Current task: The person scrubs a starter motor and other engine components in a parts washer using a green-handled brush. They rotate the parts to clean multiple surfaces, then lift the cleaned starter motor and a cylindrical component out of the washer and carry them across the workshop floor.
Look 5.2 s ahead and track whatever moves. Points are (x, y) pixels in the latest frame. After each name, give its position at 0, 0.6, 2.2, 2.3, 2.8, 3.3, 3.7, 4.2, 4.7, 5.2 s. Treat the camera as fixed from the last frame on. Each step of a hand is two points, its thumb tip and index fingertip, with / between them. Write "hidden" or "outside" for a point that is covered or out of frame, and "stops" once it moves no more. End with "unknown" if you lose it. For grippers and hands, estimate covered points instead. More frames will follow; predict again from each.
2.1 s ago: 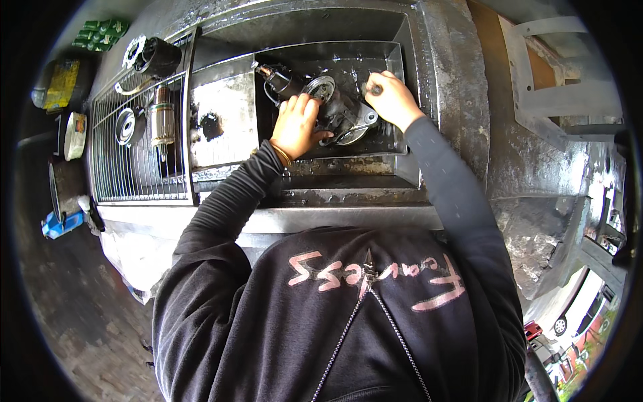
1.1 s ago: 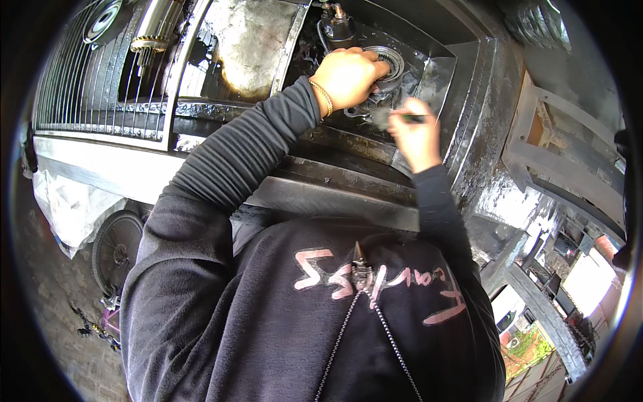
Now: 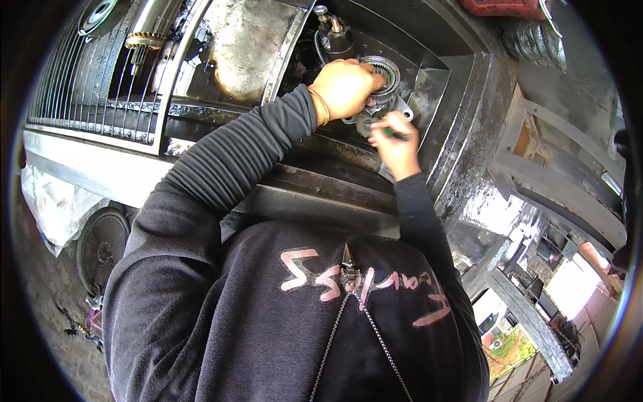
green-handled cleaning brush: (386, 131) (414, 72) (361, 50) (376, 48) (408, 71) (374, 52) (382, 41) (379, 46) (382, 54) (380, 52)
left hand: (368, 101)/(371, 86) (362, 126)/(371, 97) (369, 167)/(362, 137) (367, 169)/(360, 138) (366, 164)/(367, 129) (368, 163)/(367, 129) stops
right hand: (380, 126)/(384, 129) (403, 65)/(405, 68) (359, 59)/(367, 59) (366, 49)/(376, 51) (397, 69)/(401, 73) (357, 61)/(375, 64) (361, 54)/(376, 61) (363, 55)/(373, 59) (360, 60)/(378, 64) (361, 62)/(371, 67)

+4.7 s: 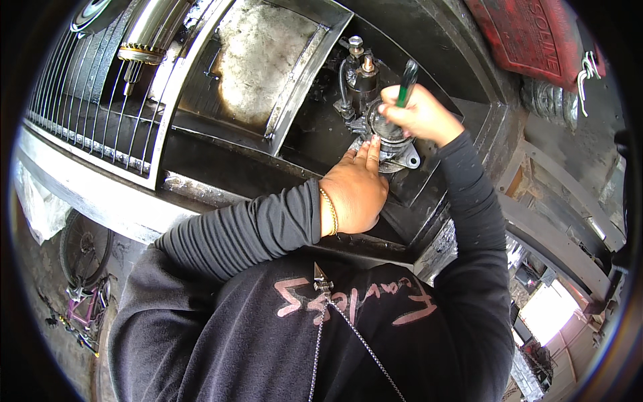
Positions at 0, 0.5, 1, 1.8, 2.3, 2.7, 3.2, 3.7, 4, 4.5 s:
green-handled cleaning brush: (402, 96) (400, 94) (398, 86) (422, 110) (383, 92) (403, 94) (401, 88) (415, 89) (423, 90) (409, 86)
left hand: (370, 207)/(370, 174) (372, 205)/(371, 171) (372, 209)/(377, 168) (372, 211)/(381, 169) (365, 202)/(366, 170) (370, 202)/(367, 169) (370, 203)/(367, 168) (373, 205)/(372, 167) (385, 84)/(378, 50) (384, 61)/(384, 49)
right hand: (379, 99)/(396, 107) (379, 101)/(387, 106) (376, 97)/(390, 99) (408, 102)/(413, 113) (378, 104)/(383, 92) (387, 106)/(396, 107) (385, 102)/(394, 103) (398, 93)/(402, 96) (403, 94)/(411, 98) (390, 97)/(399, 100)

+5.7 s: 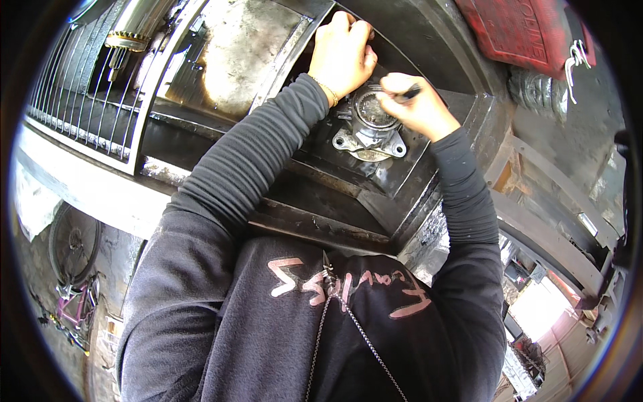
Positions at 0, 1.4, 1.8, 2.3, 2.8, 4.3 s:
green-handled cleaning brush: (400, 96) (400, 90) (418, 99) (403, 101) (378, 78) (402, 72)
starter motor housing with solenoid: (368, 111) (372, 112) (369, 109) (373, 107) (368, 106) (358, 100)
left hand: (368, 48)/(368, 33) (368, 53)/(369, 34) (367, 51)/(365, 33) (345, 55)/(355, 26) (346, 61)/(352, 28) (330, 57)/(340, 31)
right hand: (369, 95)/(386, 96) (375, 105)/(382, 101) (388, 103)/(398, 106) (390, 95)/(390, 99) (373, 94)/(378, 85) (379, 79)/(380, 88)

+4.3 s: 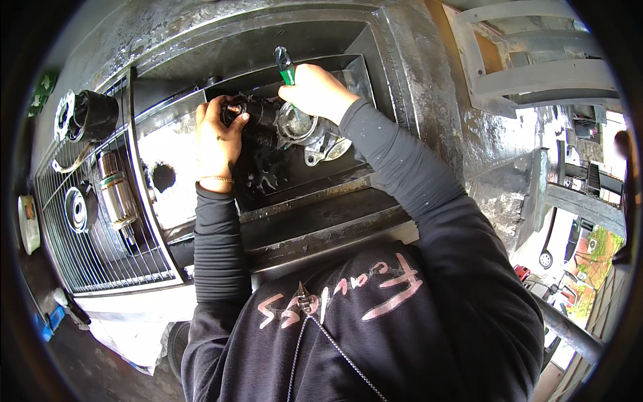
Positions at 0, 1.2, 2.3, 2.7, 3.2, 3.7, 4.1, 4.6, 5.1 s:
green-handled cleaning brush: (288, 78) (246, 224) (317, 59) (277, 111) (267, 123) (270, 114) (287, 72) (321, 51) (321, 78)
starter motor housing with solenoid: (289, 124) (304, 120) (267, 133) (257, 142) (256, 143) (258, 142) (258, 139) (264, 137) (287, 129)
left hand: (243, 118)/(229, 98) (231, 122)/(217, 103) (249, 115)/(232, 94) (251, 109)/(235, 99) (249, 107)/(232, 98) (250, 112)/(233, 98) (251, 115)/(232, 95) (251, 115)/(231, 93) (285, 148)/(275, 144)
right hand: (277, 102)/(289, 104) (275, 244)/(267, 244) (309, 66)/(315, 64) (282, 122)/(282, 111) (269, 121)/(278, 107) (268, 116)/(278, 107) (273, 92)/(288, 85) (312, 46)/(317, 49) (314, 86)/(318, 85)

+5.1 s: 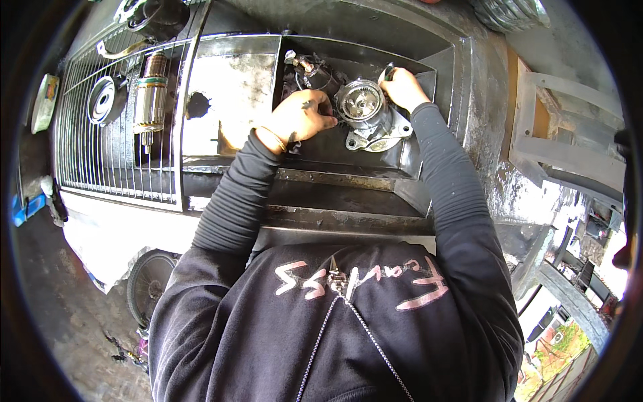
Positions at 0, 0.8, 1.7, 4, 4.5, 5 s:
green-handled cleaning brush: (388, 74) (399, 92) (398, 120) (375, 122) (359, 132) (366, 128)
left hand: (335, 122)/(327, 115) (343, 108)/(341, 100) (307, 75)/(304, 72) (326, 86)/(328, 88) (267, 66)/(322, 65) (247, 60)/(317, 52)
right hand: (379, 79)/(382, 79) (381, 88)/(388, 92) (377, 118)/(389, 116) (354, 117)/(362, 114) (352, 140)/(354, 138) (361, 132)/(362, 129)

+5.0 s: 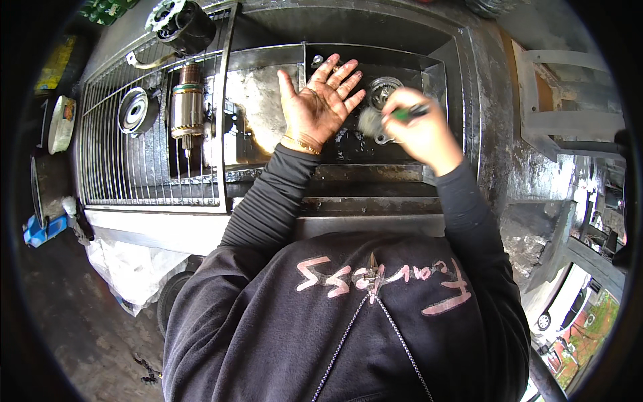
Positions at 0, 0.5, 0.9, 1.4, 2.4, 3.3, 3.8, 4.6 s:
green-handled cleaning brush: (395, 118) (375, 81) (377, 66) (375, 81) (425, 63) (410, 145) (430, 130) (432, 122)
left hand: (280, 66)/(340, 56) (322, 83)/(346, 87) (320, 85)/(346, 85) (317, 82)/(351, 82) (307, 81)/(346, 83) (307, 77)/(338, 83) (307, 76)/(336, 83) (306, 74)/(333, 81)
right hand: (391, 121)/(392, 118) (373, 97)/(380, 86) (377, 81)/(384, 75) (380, 92)/(379, 86) (415, 61)/(416, 65) (407, 149)/(410, 137) (421, 122)/(428, 128) (425, 117)/(431, 124)

